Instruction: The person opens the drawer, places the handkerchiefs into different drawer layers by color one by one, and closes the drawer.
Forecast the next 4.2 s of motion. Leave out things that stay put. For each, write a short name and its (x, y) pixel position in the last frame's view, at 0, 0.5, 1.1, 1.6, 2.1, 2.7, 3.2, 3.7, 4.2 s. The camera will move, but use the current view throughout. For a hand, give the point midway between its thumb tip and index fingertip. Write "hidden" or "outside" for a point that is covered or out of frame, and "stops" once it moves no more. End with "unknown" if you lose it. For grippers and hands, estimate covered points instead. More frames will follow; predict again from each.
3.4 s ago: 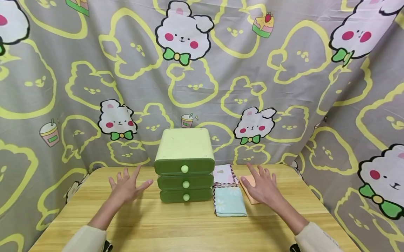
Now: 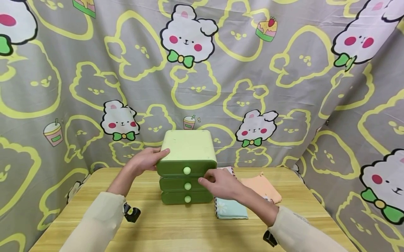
green drawer with round knob: (187, 168) (187, 168) (186, 168) (187, 168) (186, 169) (186, 175) (185, 182) (184, 187) (185, 190)
right hand: (200, 182) (187, 181) (186, 171) (184, 170) (184, 171) (183, 179) (182, 194) (181, 204) (180, 210)

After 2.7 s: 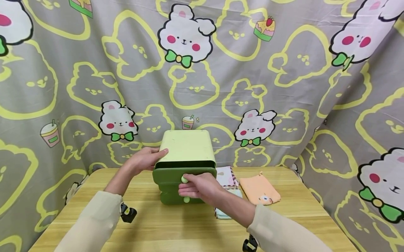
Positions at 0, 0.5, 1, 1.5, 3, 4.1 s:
green drawer with round knob: (184, 175) (184, 182) (183, 187) stops
right hand: (181, 180) (180, 195) (179, 204) (179, 210) (214, 227) (244, 170)

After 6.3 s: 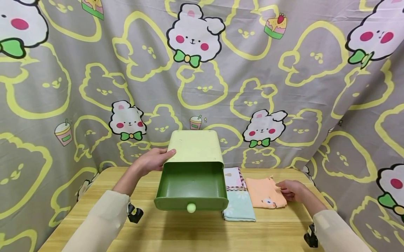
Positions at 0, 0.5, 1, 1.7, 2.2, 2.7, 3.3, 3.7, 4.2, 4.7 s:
orange folded handkerchief: (265, 193) (265, 194) (265, 194) (265, 194) (265, 192) (266, 192) (266, 187) (264, 177) (258, 160) (247, 152)
right hand: (280, 189) (276, 191) (276, 196) (276, 196) (276, 193) (277, 191) (276, 182) (274, 171) (267, 155) (258, 142)

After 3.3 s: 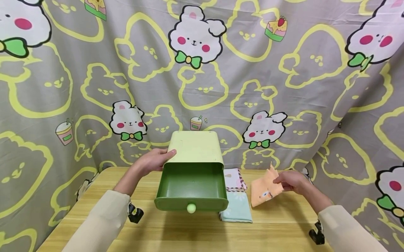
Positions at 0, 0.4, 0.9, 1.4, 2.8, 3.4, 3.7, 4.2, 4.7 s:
orange folded handkerchief: (266, 188) (263, 178) (258, 161) (247, 153) (207, 169) (200, 174) (200, 176) (202, 177) (196, 179)
right hand: (276, 183) (273, 172) (267, 156) (258, 143) (218, 162) (213, 173) (215, 177) (214, 175) (208, 178)

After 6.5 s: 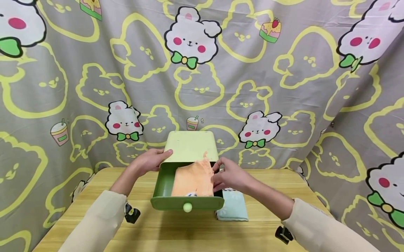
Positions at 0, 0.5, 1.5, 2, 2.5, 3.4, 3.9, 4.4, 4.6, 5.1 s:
right hand: (212, 177) (207, 178) (206, 179) (204, 175) (207, 173) (196, 185) (185, 224) (184, 224) (184, 216) (183, 208)

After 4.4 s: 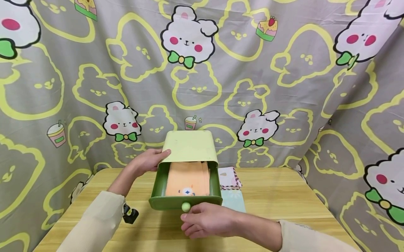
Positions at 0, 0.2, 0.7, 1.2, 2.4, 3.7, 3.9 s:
green drawer with round knob: (186, 200) (186, 199) (186, 193) (187, 183) (189, 168) stops
right hand: (182, 224) (182, 216) (181, 208) (184, 192) (186, 172) (189, 191) (188, 191)

